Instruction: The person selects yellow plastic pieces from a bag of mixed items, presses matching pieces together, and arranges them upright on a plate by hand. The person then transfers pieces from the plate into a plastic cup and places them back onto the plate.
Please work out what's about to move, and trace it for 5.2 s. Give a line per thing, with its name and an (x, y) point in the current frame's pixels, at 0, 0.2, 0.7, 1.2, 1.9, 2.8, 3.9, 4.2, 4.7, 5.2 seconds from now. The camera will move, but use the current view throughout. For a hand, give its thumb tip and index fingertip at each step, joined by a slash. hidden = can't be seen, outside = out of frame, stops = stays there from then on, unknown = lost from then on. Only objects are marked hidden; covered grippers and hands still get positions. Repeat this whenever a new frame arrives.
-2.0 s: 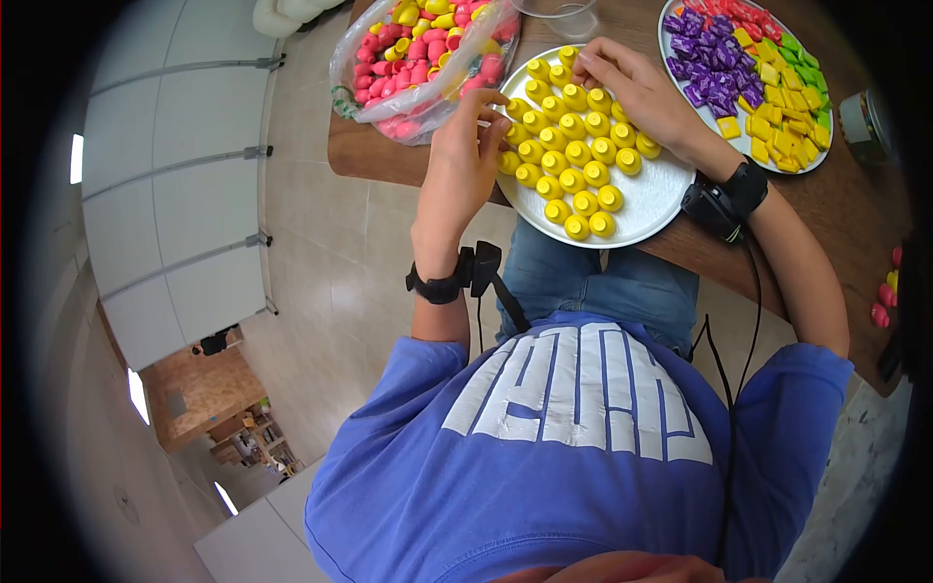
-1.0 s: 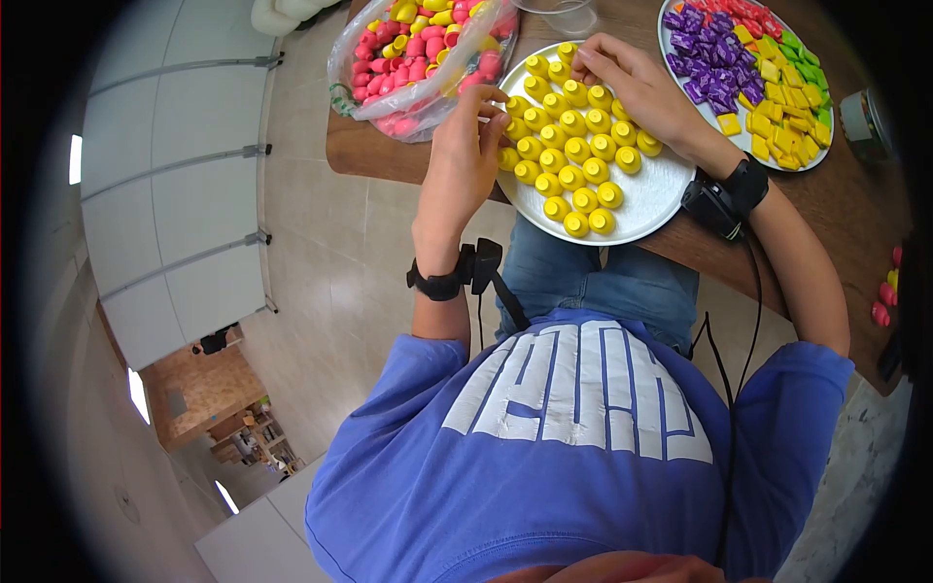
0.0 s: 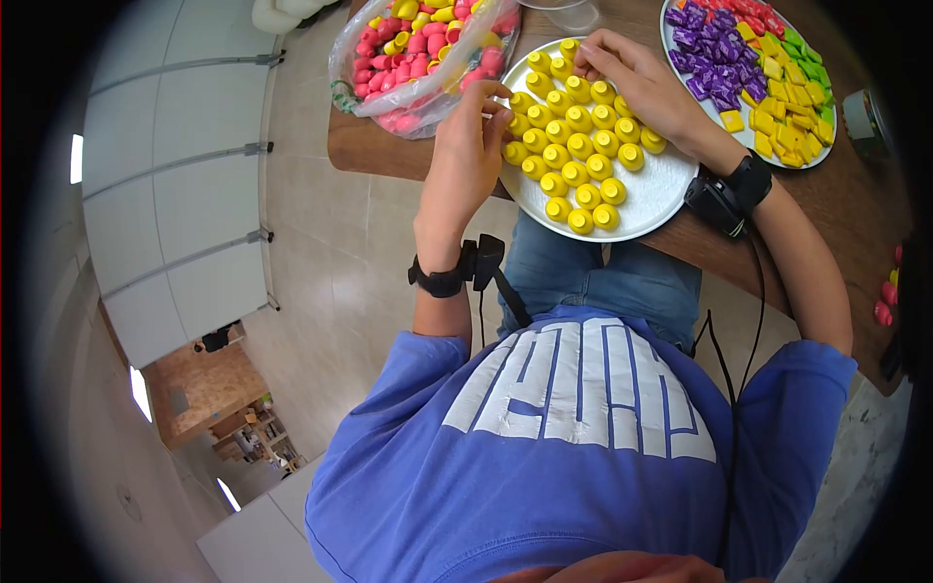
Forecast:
yellow plastic piece: hidden hidden hidden hidden hidden (499, 74) (525, 86) (527, 87) (533, 89) (538, 90)
left hand: (507, 113)/(506, 97) (508, 112)/(504, 98) (509, 112)/(505, 98) (504, 113)/(500, 99) (412, 16)/(393, 14) (502, 88)/(492, 61) (502, 57)/(519, 47) (511, 58)/(535, 55) (509, 62)/(531, 64) (519, 69)/(537, 58)
right hand: (587, 51)/(580, 65) (588, 50)/(580, 66) (588, 52)/(580, 65) (586, 50)/(581, 68) (583, 50)/(581, 66) (582, 52)/(580, 68) (600, 31)/(590, 27) (600, 32)/(590, 35) (595, 37)/(588, 44) (583, 46)/(572, 47)

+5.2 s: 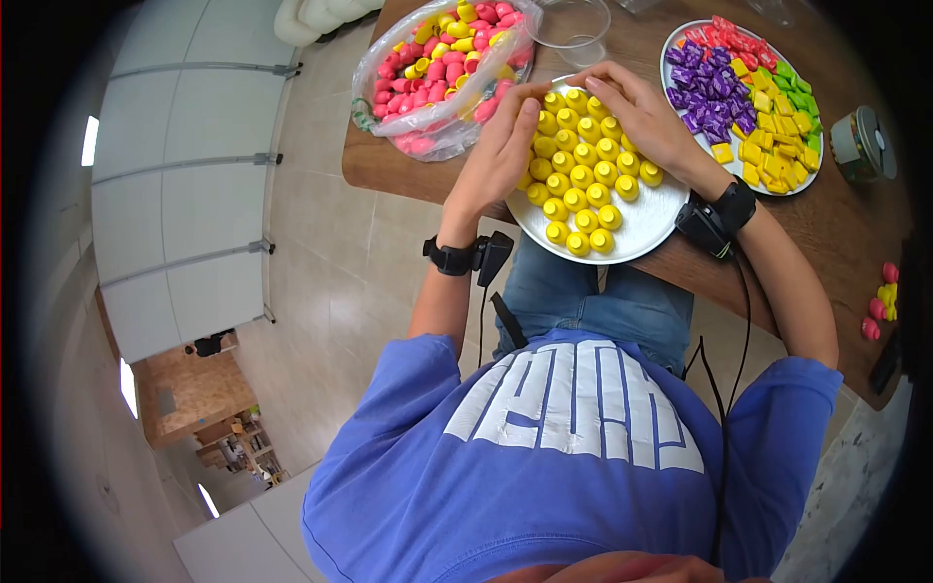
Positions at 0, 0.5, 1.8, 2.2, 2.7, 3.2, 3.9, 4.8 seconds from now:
yellow plastic piece: (547, 122) (548, 125) (549, 147) (550, 147) (554, 148) (546, 130) stops
left hand: (532, 103)/(548, 93) (537, 114)/(541, 91) (583, 248)/(543, 121) (587, 245)/(546, 118) (588, 240)/(542, 115) (568, 237)/(516, 108) (442, 50)/(432, 43) (515, 142)/(517, 107)

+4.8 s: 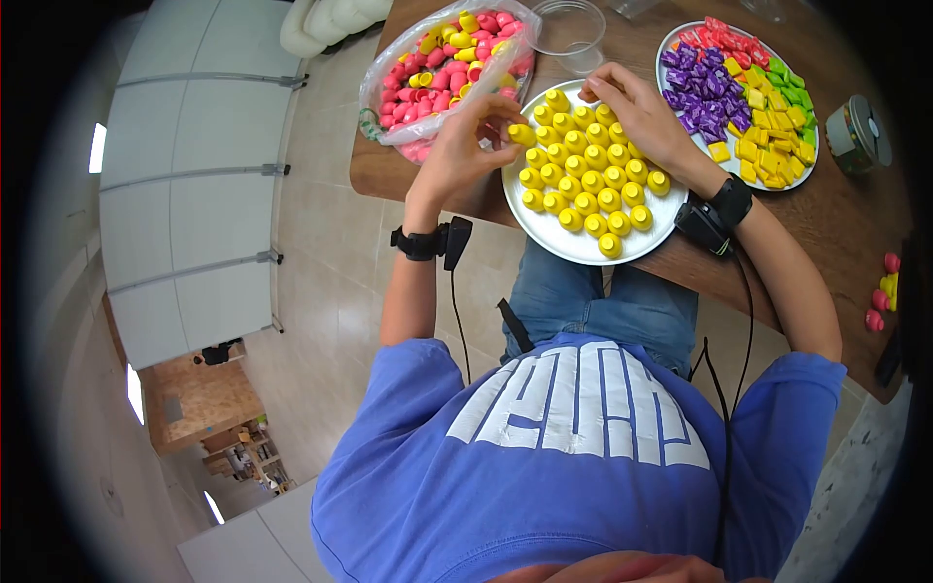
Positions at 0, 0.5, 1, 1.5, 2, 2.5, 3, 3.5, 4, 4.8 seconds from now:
yellow plastic piece: (522, 136) (531, 122) (542, 115) (549, 115) stops
yellow plastic piece: hidden hidden hidden hidden hidden (447, 33) (491, 91) (529, 128) stops
left hand: (517, 147)/(519, 113) (519, 142)/(520, 109) (517, 125)/(528, 103) (520, 122)/(536, 104) (440, 60)/(439, 47) (450, 55)/(451, 38) (499, 104)/(485, 78) (524, 139)/(524, 110) (462, 60)/(461, 44) (514, 151)/(503, 130)

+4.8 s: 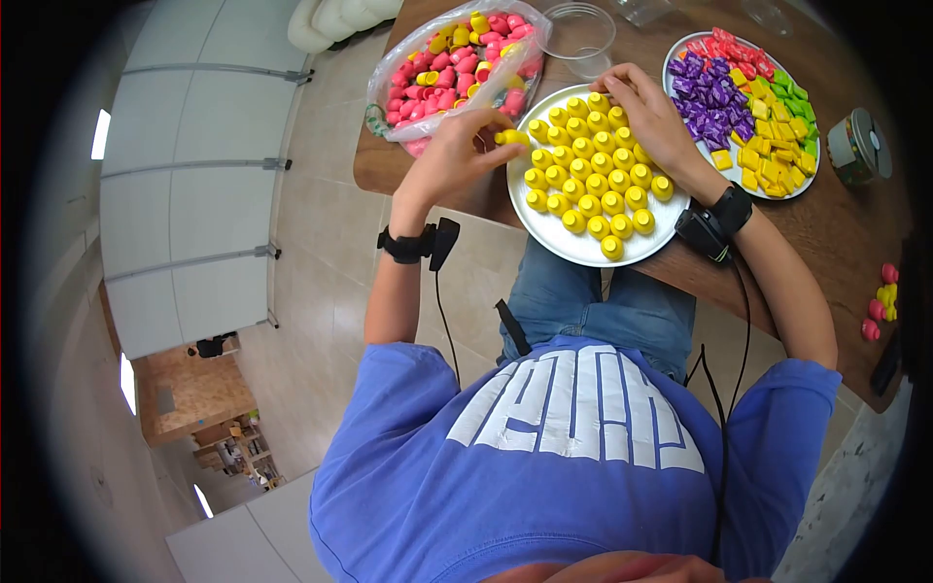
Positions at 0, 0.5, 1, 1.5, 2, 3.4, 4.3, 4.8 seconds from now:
yellow plastic piece: (558, 117) (558, 117) (558, 117) (558, 117) (558, 117) (558, 117) (544, 130) (566, 126)
yellow plastic piece: (538, 130) (538, 130) (538, 130) (542, 127) (547, 133) (554, 146) stops
yellow plastic piece: (512, 140) (535, 141) (540, 144) (540, 144) (543, 152) (542, 162) stops
left hand: (520, 152)/(510, 130) (521, 155)/(521, 131) (515, 134)/(519, 115) (524, 134)/(533, 115) (528, 145)/(534, 125) (523, 133)/(528, 108) (526, 126)/(533, 118) (459, 82)/(464, 75)

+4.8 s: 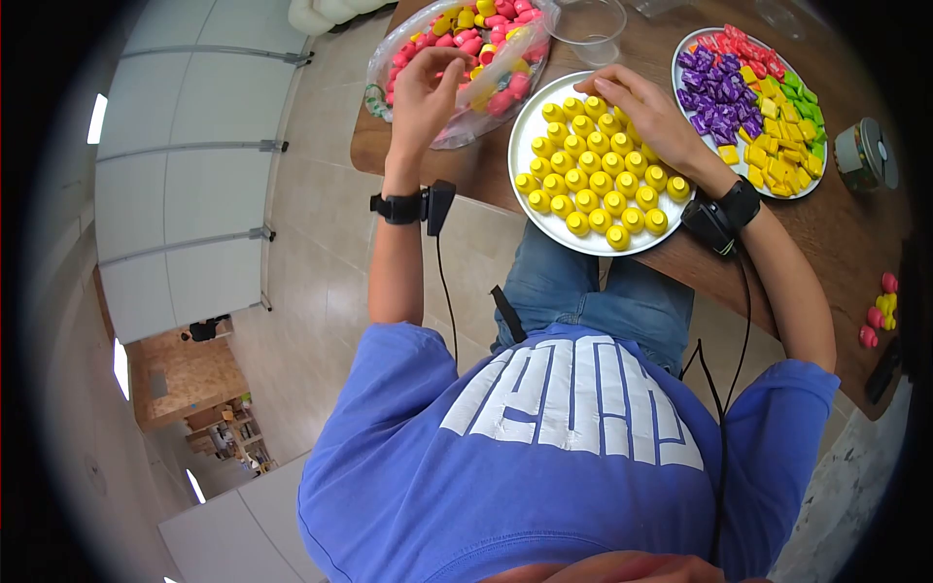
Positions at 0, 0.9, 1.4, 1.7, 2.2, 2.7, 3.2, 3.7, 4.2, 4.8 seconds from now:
yellow plastic piece: hidden (464, 35) (524, 125) (537, 126) (538, 126) (538, 126) (538, 126) (538, 126) (538, 126) (532, 147)
yellow plastic piece: hidden hidden hidden hidden hidden (519, 32) (513, 30) (540, 84) (559, 98) (556, 112)
left hand: (462, 63)/(467, 56) (480, 40)/(460, 24) (525, 136)/(525, 109) (527, 136)/(534, 109) (482, 69)/(483, 58) (511, 41)/(514, 29) (510, 36)/(512, 23) (538, 91)/(540, 72) (553, 93)/(558, 86) (547, 97)/(554, 97)

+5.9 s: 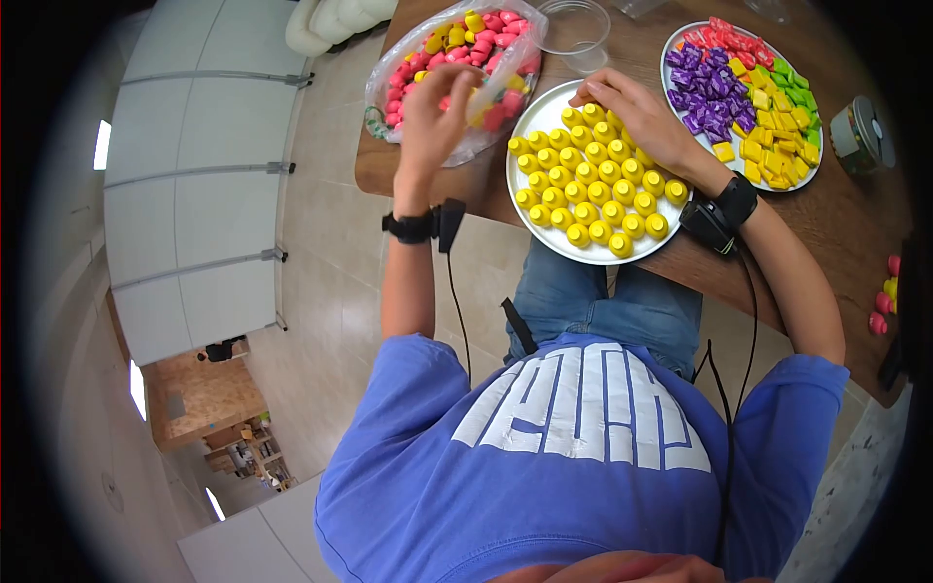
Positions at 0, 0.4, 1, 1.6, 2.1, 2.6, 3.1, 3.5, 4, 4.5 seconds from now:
yellow plastic piece: hidden (434, 44) (456, 38) (553, 121) stops
yellow plastic piece: hidden hidden hidden hidden hidden (461, 36) (524, 97) (531, 123) stops
left hand: (475, 81)/(484, 78) (443, 48)/(434, 34) (465, 46)/(459, 33) (548, 114)/(549, 108) (438, 45)/(445, 50) (468, 39)/(456, 30) (525, 107)/(516, 82) (521, 126)/(524, 108) (470, 34)/(456, 26) (486, 43)/(472, 23)
right hand: (593, 87)/(584, 99) (597, 82)/(585, 98) (615, 63)/(585, 93) (607, 66)/(584, 97) (603, 73)/(585, 95) (599, 78)/(585, 97) stops

